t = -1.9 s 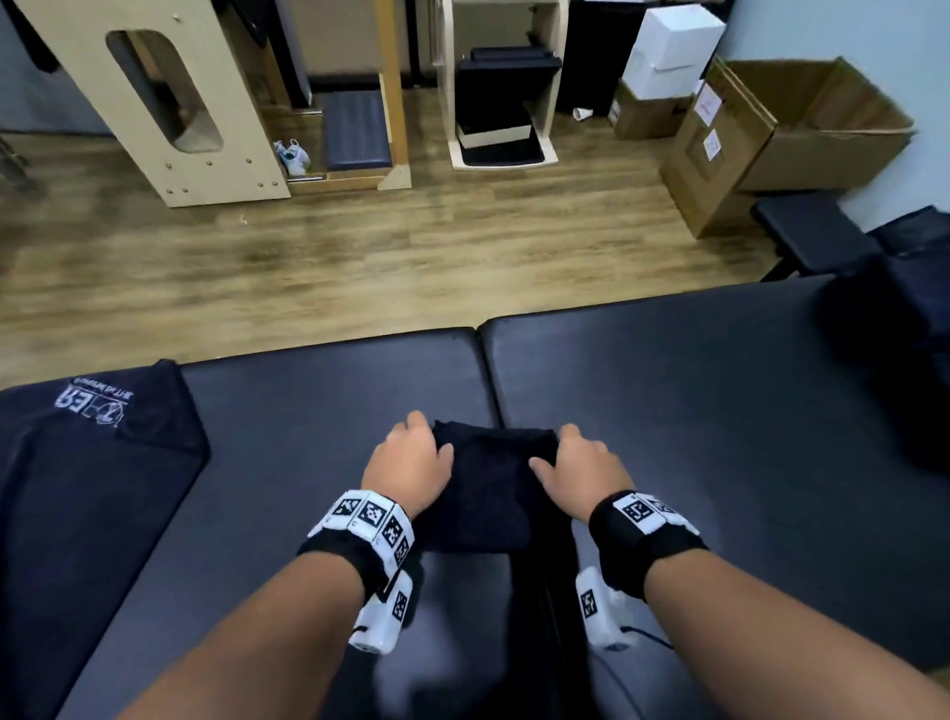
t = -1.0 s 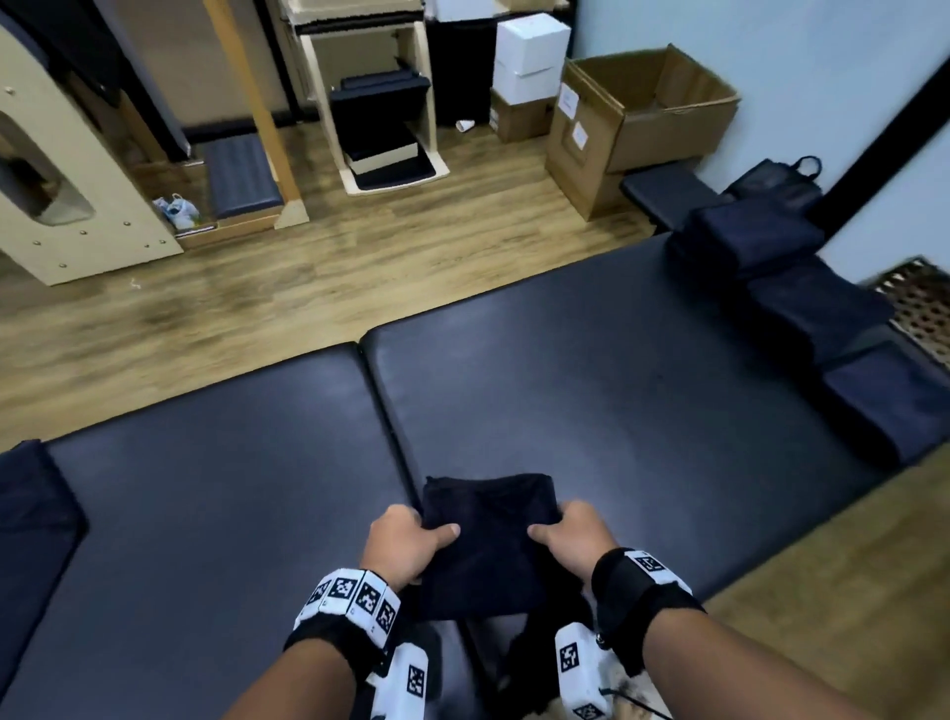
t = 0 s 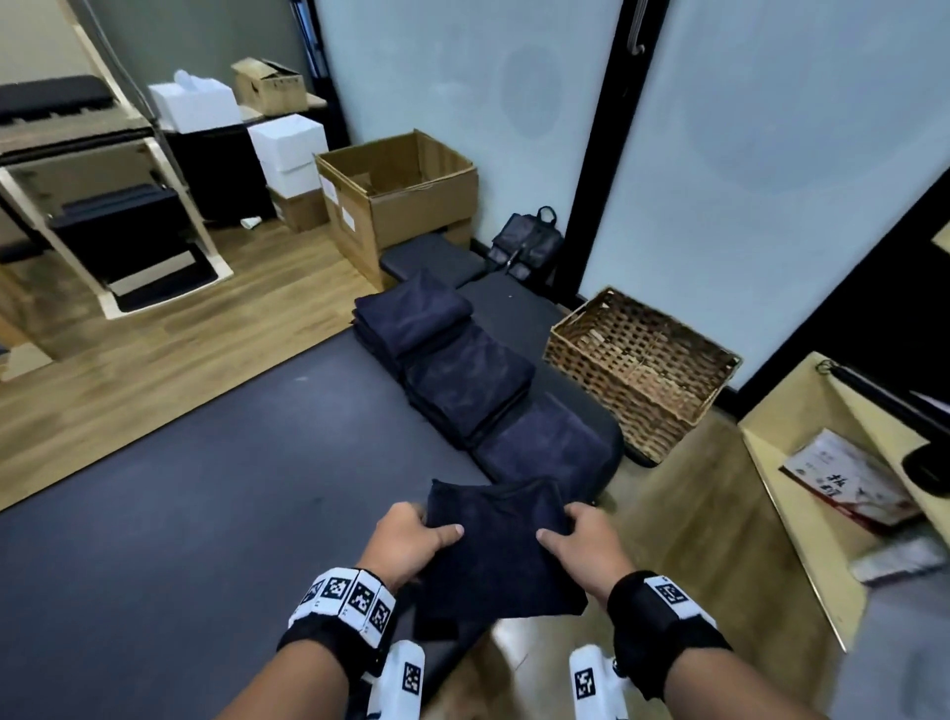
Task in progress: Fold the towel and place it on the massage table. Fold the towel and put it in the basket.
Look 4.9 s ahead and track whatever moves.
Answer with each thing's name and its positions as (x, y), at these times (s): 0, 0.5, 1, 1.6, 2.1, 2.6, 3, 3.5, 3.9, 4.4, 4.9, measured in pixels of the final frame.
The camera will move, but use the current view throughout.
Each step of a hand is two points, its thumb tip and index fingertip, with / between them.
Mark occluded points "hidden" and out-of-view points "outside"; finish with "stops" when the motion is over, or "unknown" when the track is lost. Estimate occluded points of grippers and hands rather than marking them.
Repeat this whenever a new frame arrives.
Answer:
dark navy towel: (499, 549) (541, 446) (546, 437) (556, 430) hidden hidden hidden hidden hidden hidden hidden
left hand: (463, 526)/(450, 534) (508, 457)/(501, 467) (550, 468)/(492, 444) (489, 671)/(460, 681) outside outside unknown
right hand: (539, 530)/(546, 521) (564, 415)/(572, 402) (561, 433)/(537, 398) (517, 525)/(515, 531) outside/(503, 713) outside outside outside unknown

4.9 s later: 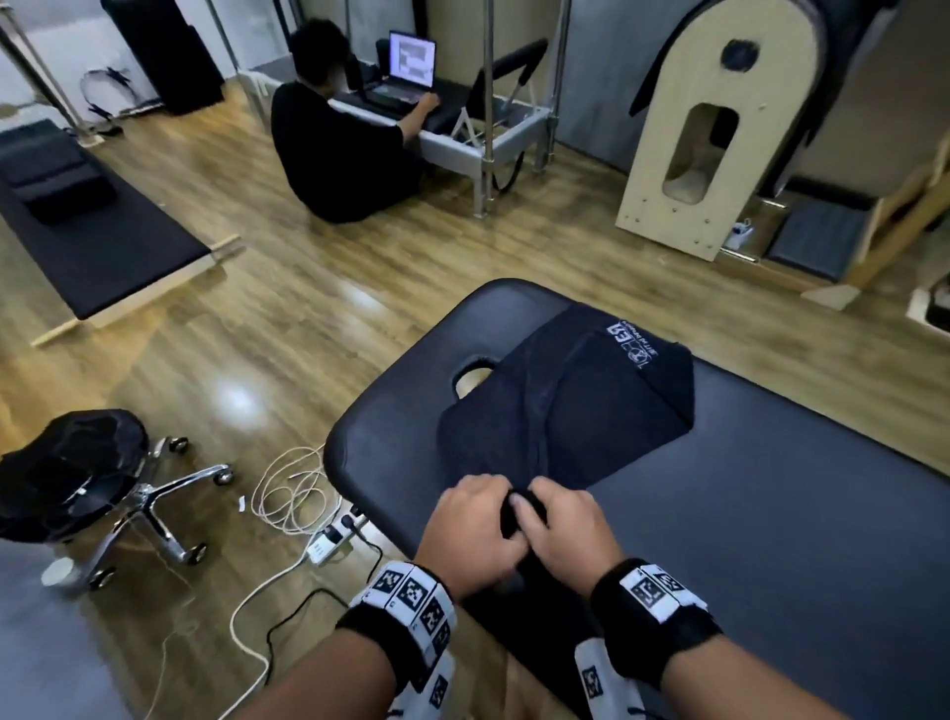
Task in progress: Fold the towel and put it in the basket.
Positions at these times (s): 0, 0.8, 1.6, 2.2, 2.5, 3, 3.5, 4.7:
dark navy towel with white logo: (564, 408) (640, 479) (808, 575) (913, 646) (890, 623) outside outside outside
left hand: (514, 522)/(501, 518) (709, 625)/(732, 643) (892, 669)/(893, 647) outside outside outside outside outside
right hand: (515, 502)/(542, 522) (726, 654)/(739, 626) outside outside outside outside unknown

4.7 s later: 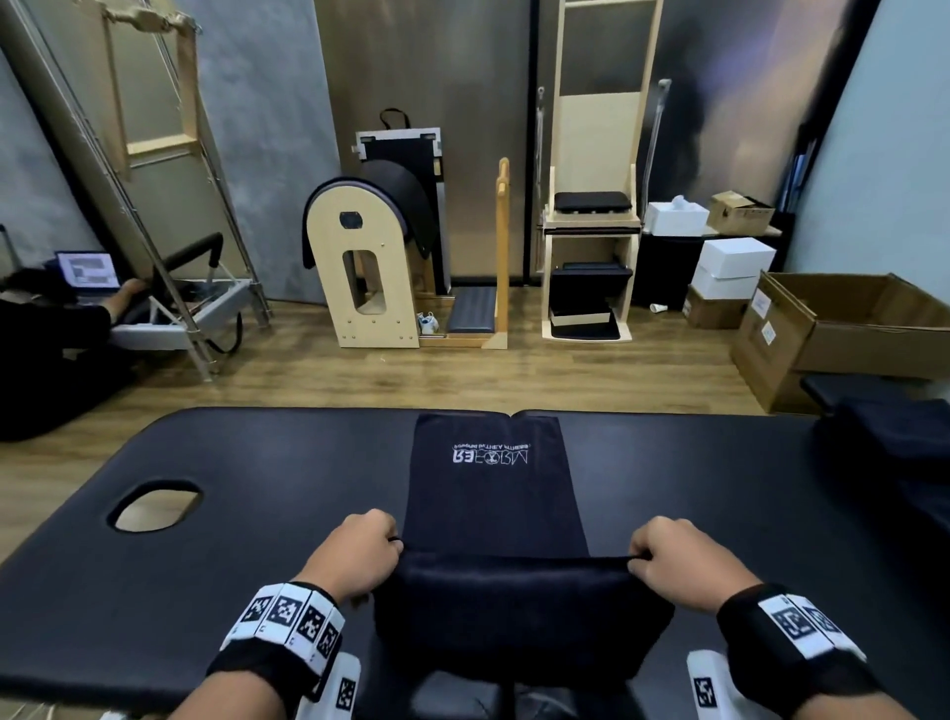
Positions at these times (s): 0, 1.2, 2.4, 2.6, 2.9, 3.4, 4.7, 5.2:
dark navy towel with white logo: (505, 546) (484, 476) (486, 329) (498, 389) (510, 529) (513, 567) (526, 582) (532, 586)
left hand: (395, 536)/(384, 552) (419, 407)/(417, 411) (404, 333)/(403, 328) (409, 425)/(411, 421) (413, 592)/(413, 590) (413, 553)/(412, 558) (472, 644)/(456, 643) outside/(464, 680)
right hand: (633, 562)/(640, 573) (553, 406)/(550, 407) (588, 336)/(581, 332) (609, 432)/(597, 426) (635, 599)/(627, 600) (621, 551)/(615, 553) (535, 607)/(532, 591) outside/(541, 661)

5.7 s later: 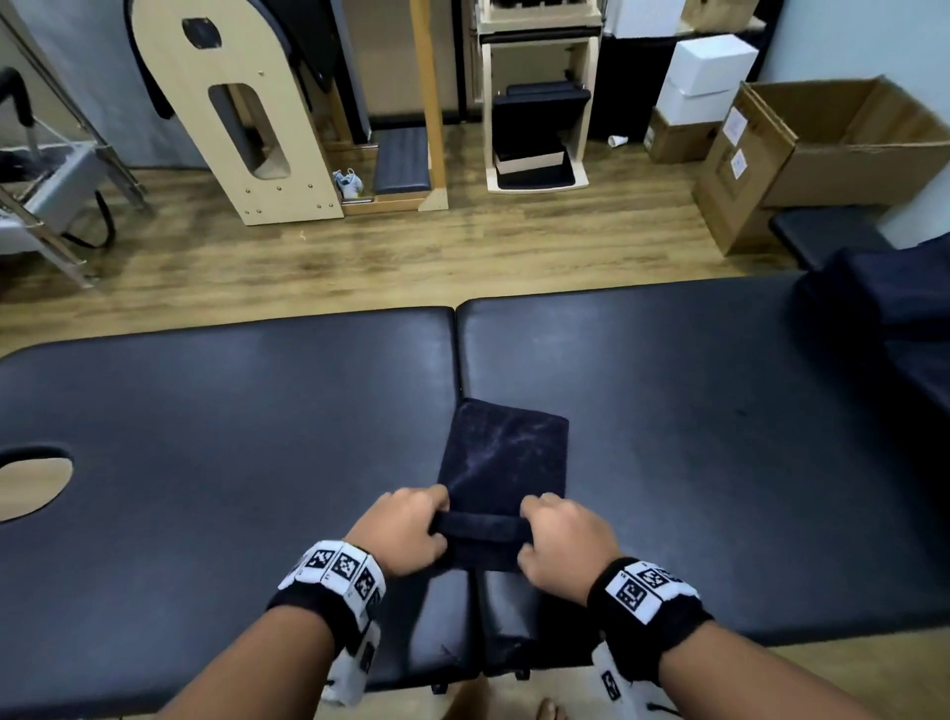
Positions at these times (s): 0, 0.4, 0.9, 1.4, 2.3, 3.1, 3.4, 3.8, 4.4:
dark navy towel with white logo: (500, 482) (502, 453) (503, 458) (526, 501) outside outside outside outside outside
left hand: (438, 541)/(441, 524) (464, 407)/(461, 386) (470, 444)/(449, 425) (500, 487)/(484, 487) outside outside outside outside outside
right hand: (527, 546)/(528, 527) (548, 425)/(557, 408) (536, 459)/(563, 432) (556, 523)/(565, 521) outside outside outside outside outside

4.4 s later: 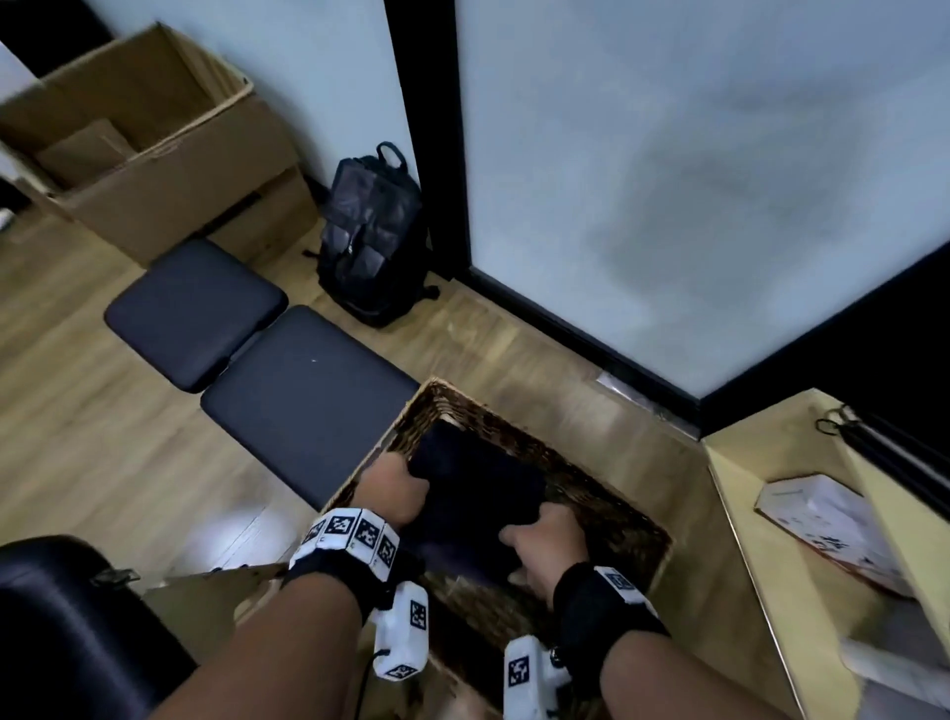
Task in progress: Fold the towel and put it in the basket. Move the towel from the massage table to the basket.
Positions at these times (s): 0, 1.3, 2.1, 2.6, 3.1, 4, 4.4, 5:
dark navy towel: outside outside outside outside outside outside (397, 677) (544, 552)
dark navy towel with white logo: (472, 502) (472, 472) (454, 464) stops
left hand: (425, 483)/(412, 478) (451, 469)/(446, 462) outside outside outside outside outside (508, 538)/(509, 519)
right hand: (505, 537)/(509, 523) (496, 489)/(495, 505) outside outside outside outside (438, 686)/(420, 644) (575, 577)/(574, 554)

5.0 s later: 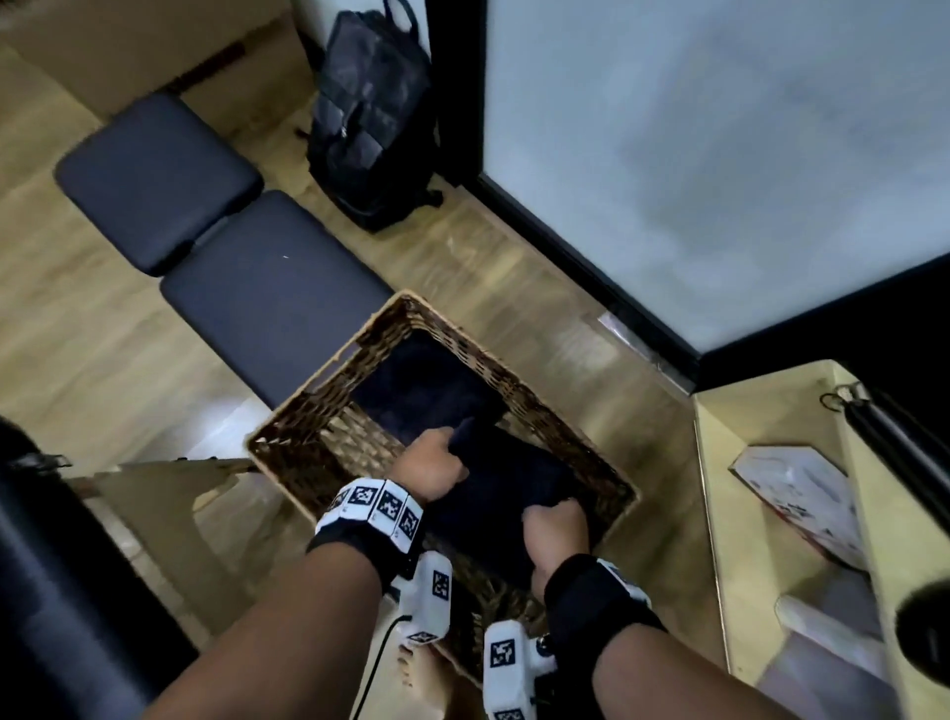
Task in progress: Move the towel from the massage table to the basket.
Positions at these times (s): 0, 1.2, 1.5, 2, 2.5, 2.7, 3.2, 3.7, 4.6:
dark navy towel: (505, 490) (523, 475) (515, 459) stops
dark navy towel: outside outside outside outside outside outside outside (344, 594) (442, 388)
left hand: (465, 474)/(470, 455) (481, 451)/(481, 433) (379, 478)/(379, 465) outside outside outside outside (288, 585)/(270, 576) (404, 387)/(399, 364)
right hand: (530, 521)/(534, 497) (499, 481)/(504, 476) (456, 519)/(460, 507) outside outside outside outside (395, 583)/(405, 566) (458, 419)/(475, 420)

